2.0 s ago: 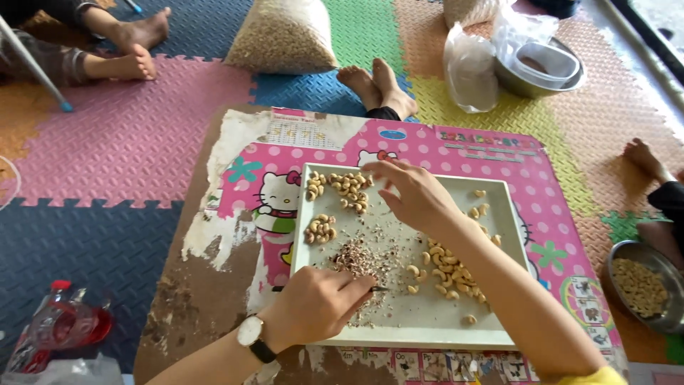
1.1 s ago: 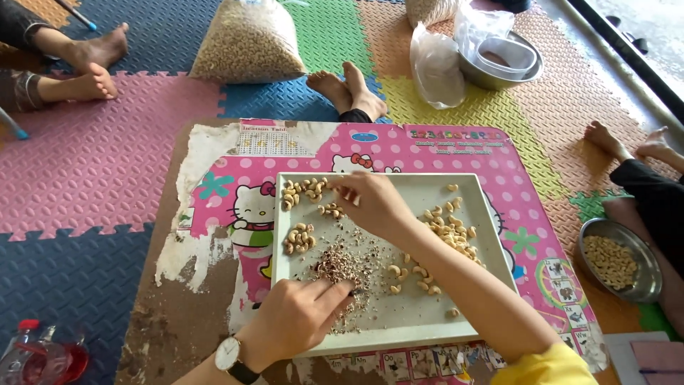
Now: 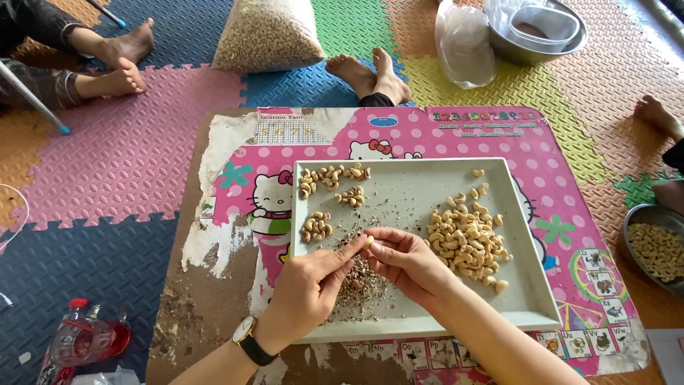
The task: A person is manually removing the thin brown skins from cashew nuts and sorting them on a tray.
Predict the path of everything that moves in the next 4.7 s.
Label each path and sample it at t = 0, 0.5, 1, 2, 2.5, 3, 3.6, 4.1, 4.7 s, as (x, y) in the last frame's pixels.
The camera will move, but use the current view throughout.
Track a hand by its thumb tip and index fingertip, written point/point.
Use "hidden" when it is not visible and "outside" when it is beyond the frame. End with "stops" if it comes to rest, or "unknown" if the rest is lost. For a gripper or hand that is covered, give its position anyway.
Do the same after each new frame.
left hand: (348, 268)/(369, 235) (343, 267)/(366, 231) (339, 257)/(363, 230) (335, 262)/(368, 234) (349, 266)/(371, 233) (340, 261)/(366, 231) (346, 268)/(372, 238) (342, 260)/(362, 233) (355, 264)/(364, 231)

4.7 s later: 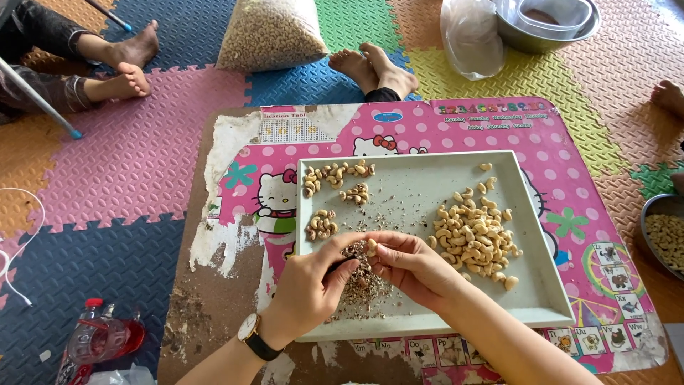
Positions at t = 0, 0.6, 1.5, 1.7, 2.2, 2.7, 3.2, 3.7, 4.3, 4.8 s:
small black peeling knife: (342, 262) (350, 258) (350, 259) (351, 258) (350, 256) (352, 258) (355, 260) (345, 269) (354, 280) (353, 283)
cashew nut: (371, 247) (369, 245) (367, 247) (368, 247) (370, 245) (372, 250) (373, 253) (439, 218) hidden hidden
left hand: (356, 264)/(364, 231) (352, 266)/(364, 228) (348, 268)/(365, 232) (347, 264)/(364, 230) (349, 264)/(366, 231) (344, 265)/(367, 234) (346, 267)/(368, 232) (343, 269)/(353, 257) (355, 283)/(355, 275) (356, 285)/(352, 280)
right hand: (382, 251)/(368, 236) (375, 261)/(377, 247) (371, 263)/(376, 254) (371, 263)/(376, 254) (373, 262)/(382, 256) (375, 265)/(387, 262) (375, 265)/(379, 259) (453, 234)/(438, 220) (343, 189)/(333, 186) (330, 181)/(324, 180)

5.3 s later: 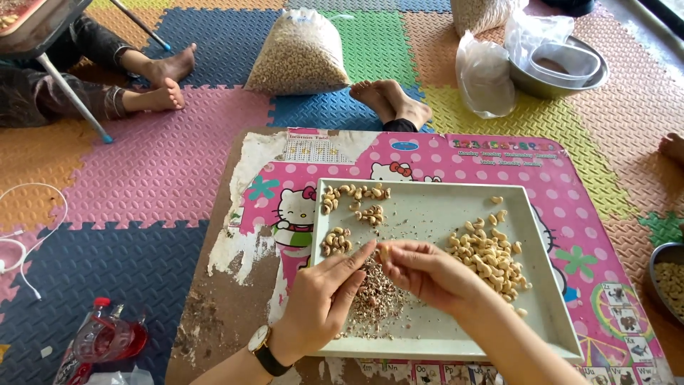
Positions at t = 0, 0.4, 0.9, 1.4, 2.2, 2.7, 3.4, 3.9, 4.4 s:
small black peeling knife: (358, 268) (372, 274) (372, 276) (370, 278) (365, 280) (357, 279) (349, 280) (356, 284) (352, 287)
cashew nut: (384, 251) (383, 263) (383, 267) (383, 270) (384, 273) (384, 266) (405, 248) hidden hidden
left hand: (361, 276)/(376, 239) (365, 282)/(384, 248) (360, 284)/(384, 252) (355, 287)/(382, 253) (352, 284)/(384, 257) (364, 282)/(383, 256) (372, 277)/(383, 248) (370, 287)/(389, 257) (368, 292)/(391, 259)
right hand: (397, 254)/(382, 250) (394, 267)/(381, 261) (393, 269)/(382, 263) (395, 269)/(386, 266) (395, 271)/(385, 269) (393, 272)/(385, 260) (414, 263)/(406, 244) (465, 244)/(460, 233) (378, 195)/(374, 189)

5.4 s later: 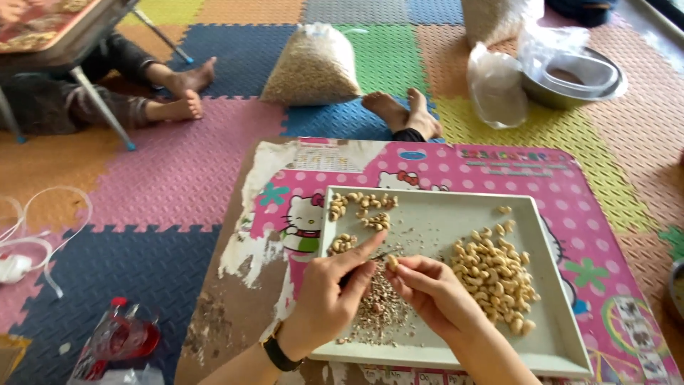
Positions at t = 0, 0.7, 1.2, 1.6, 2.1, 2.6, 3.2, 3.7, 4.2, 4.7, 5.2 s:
small black peeling knife: (351, 274) (375, 273) (371, 273) (371, 274) (370, 278) (363, 279) (361, 283) (365, 280) (374, 283) stops
left hand: (373, 267)/(387, 232) (369, 281)/(393, 246) (362, 281)/(393, 251) (364, 282)/(391, 252) (354, 285)/(391, 256) (369, 283)/(390, 257) (367, 288)/(390, 266) (369, 288)/(388, 249) (369, 294)/(388, 258) (371, 291)/(386, 259) (373, 290)/(389, 259)

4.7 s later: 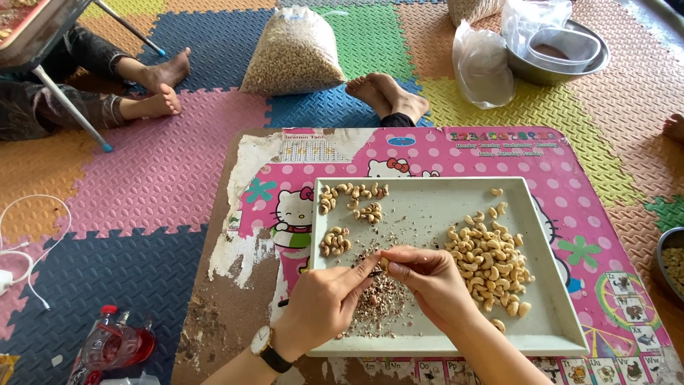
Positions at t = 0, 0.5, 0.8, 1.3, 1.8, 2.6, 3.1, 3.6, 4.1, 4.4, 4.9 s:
left hand: (364, 282)/(377, 249) (366, 281)/(380, 249) (367, 282)/(381, 247) (365, 281)/(384, 247) (367, 282)/(383, 244) (368, 279)/(384, 243) (371, 274)/(386, 235) (364, 275)/(385, 239) (363, 274)/(388, 242) (363, 280)/(386, 243) (358, 277)/(383, 245)

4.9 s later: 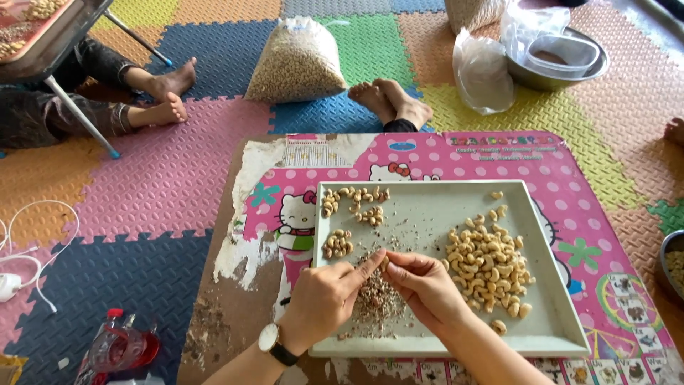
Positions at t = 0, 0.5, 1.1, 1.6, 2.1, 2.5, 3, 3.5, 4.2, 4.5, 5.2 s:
small black peeling knife: (369, 275) (371, 271) (353, 270) (364, 271) (356, 274) (352, 269) (359, 277) (362, 282) (367, 275) (367, 272) (371, 269)
cashew nut: hidden hidden hidden hidden hidden hidden hidden hidden hidden (390, 210) (384, 258)
left hand: (357, 280)/(381, 248) (363, 279)/(383, 244) (357, 267)/(381, 244) (363, 277)/(380, 241) (358, 278)/(371, 245) (354, 271)/(349, 275) (360, 277)/(357, 280) (365, 286)/(359, 280) (370, 279)/(367, 274) (367, 279)/(368, 267) (367, 278)/(385, 242)
right hand: (395, 270)/(390, 257) (396, 268)/(394, 255) (394, 268)/(386, 256) (395, 268)/(387, 257) (377, 287)/(366, 279) (474, 257)/(459, 237) (424, 217)/(412, 202) (375, 187)/(369, 191) (381, 197)/(376, 193) (396, 217)/(391, 208) (395, 260)/(385, 256)

